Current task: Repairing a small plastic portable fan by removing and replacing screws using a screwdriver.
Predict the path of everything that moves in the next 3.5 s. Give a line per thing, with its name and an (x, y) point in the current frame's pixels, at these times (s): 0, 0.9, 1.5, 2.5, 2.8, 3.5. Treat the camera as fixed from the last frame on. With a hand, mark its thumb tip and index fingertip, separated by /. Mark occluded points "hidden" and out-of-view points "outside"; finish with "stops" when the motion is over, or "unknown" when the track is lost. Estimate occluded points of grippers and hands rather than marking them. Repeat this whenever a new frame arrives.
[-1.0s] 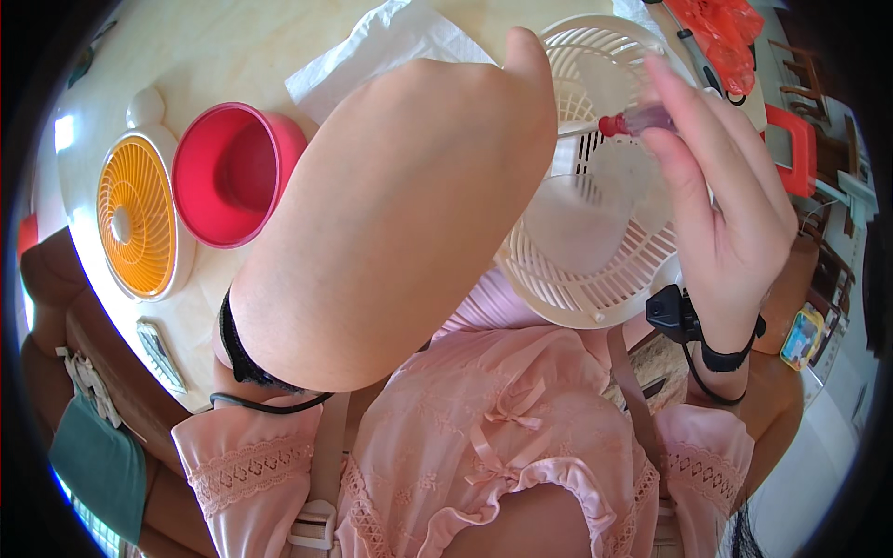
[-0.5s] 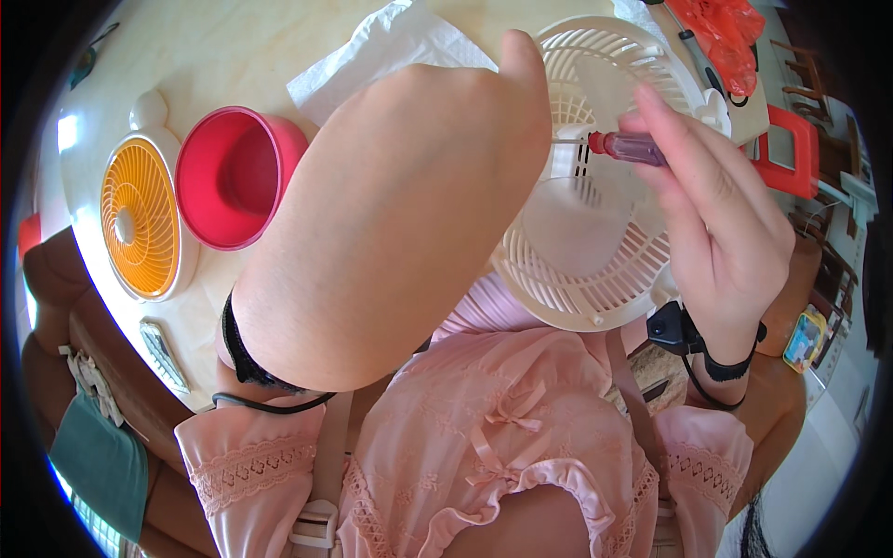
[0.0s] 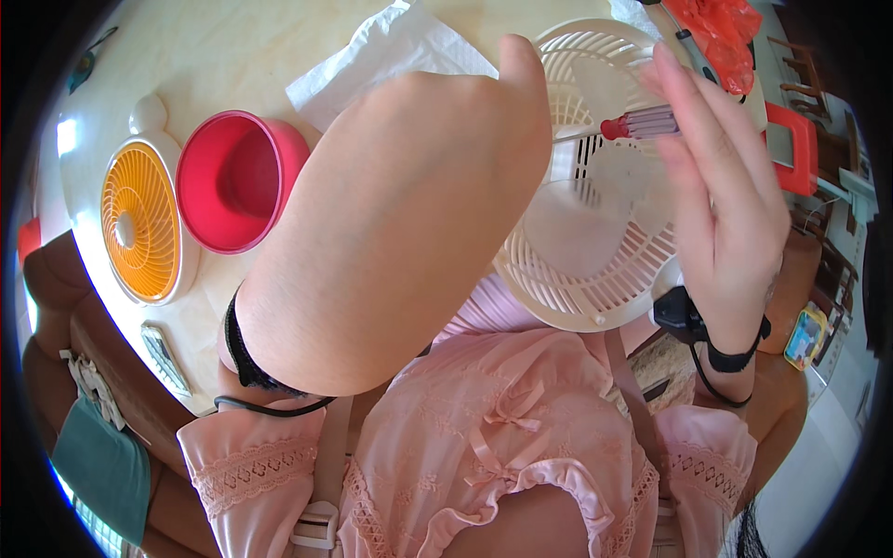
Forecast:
small screwdriver with red and purple handle: (624, 127) (605, 138) (615, 131) (604, 138) (605, 119) (598, 131)
right hand: (665, 136)/(644, 64) (661, 156)/(625, 105) (651, 153)/(631, 99) (643, 149)/(613, 89) (645, 138)/(603, 72) (648, 149)/(608, 74)

